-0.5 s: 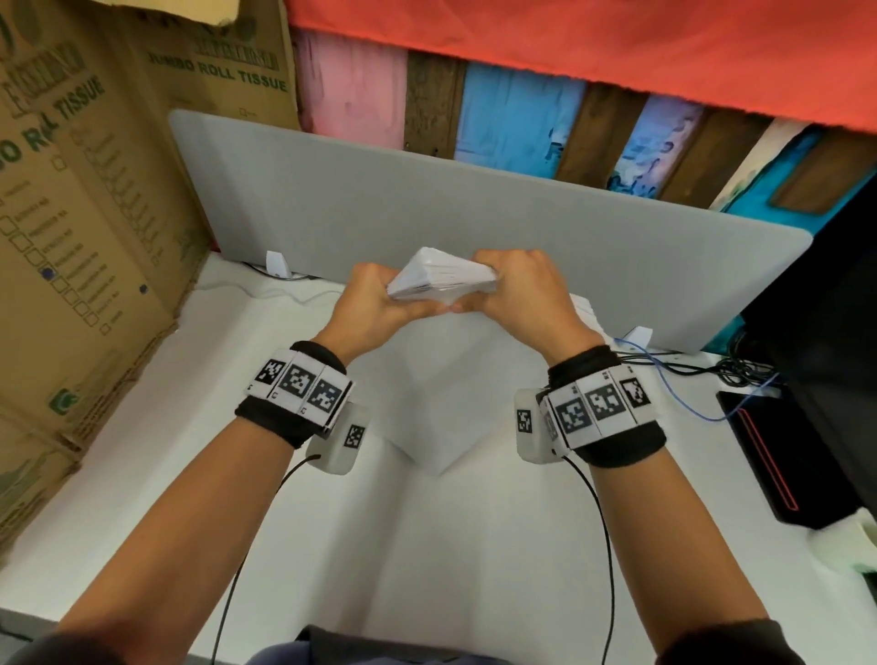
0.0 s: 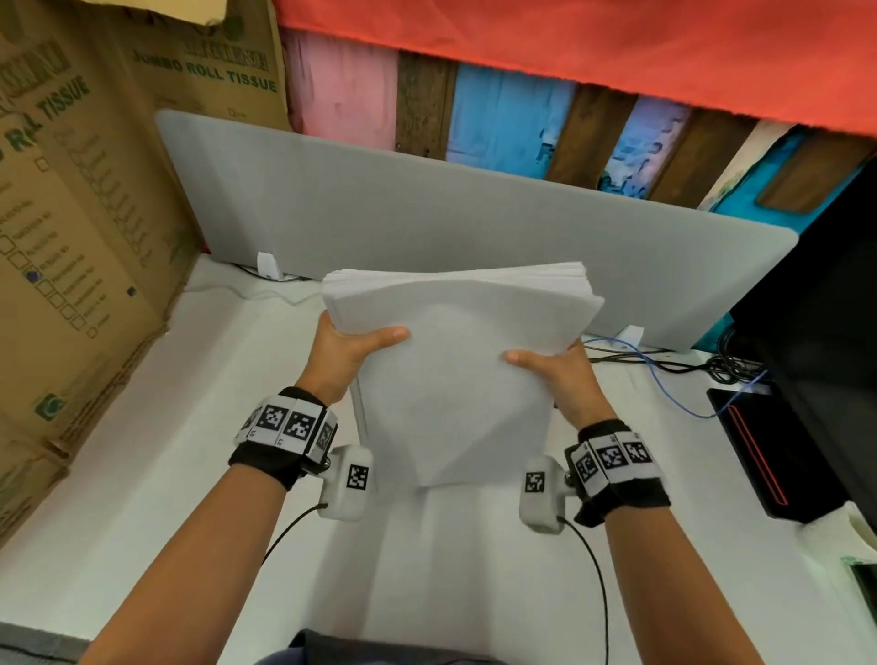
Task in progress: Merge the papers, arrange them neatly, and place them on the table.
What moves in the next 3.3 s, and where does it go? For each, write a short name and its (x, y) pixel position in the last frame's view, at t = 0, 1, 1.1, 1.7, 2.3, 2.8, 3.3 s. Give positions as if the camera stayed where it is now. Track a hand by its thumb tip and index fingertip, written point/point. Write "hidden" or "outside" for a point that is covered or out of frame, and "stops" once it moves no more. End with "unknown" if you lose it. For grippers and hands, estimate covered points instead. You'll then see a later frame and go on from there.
stack of white paper: (456, 373) (471, 381) (472, 378) (473, 387) (475, 381) (536, 394) (549, 506)
left hand: (410, 335)/(394, 296) (424, 362)/(420, 332) (426, 360)/(420, 330) (434, 379)/(411, 347) (431, 399)/(422, 375) (479, 376)/(472, 356) (496, 466)/(489, 464)
right hand: (501, 363)/(514, 334) (509, 378)/(526, 359) (510, 378)/(526, 359) (494, 397)/(524, 371) (495, 410)/(525, 400) (565, 411)/(581, 394) (579, 492)/(595, 493)

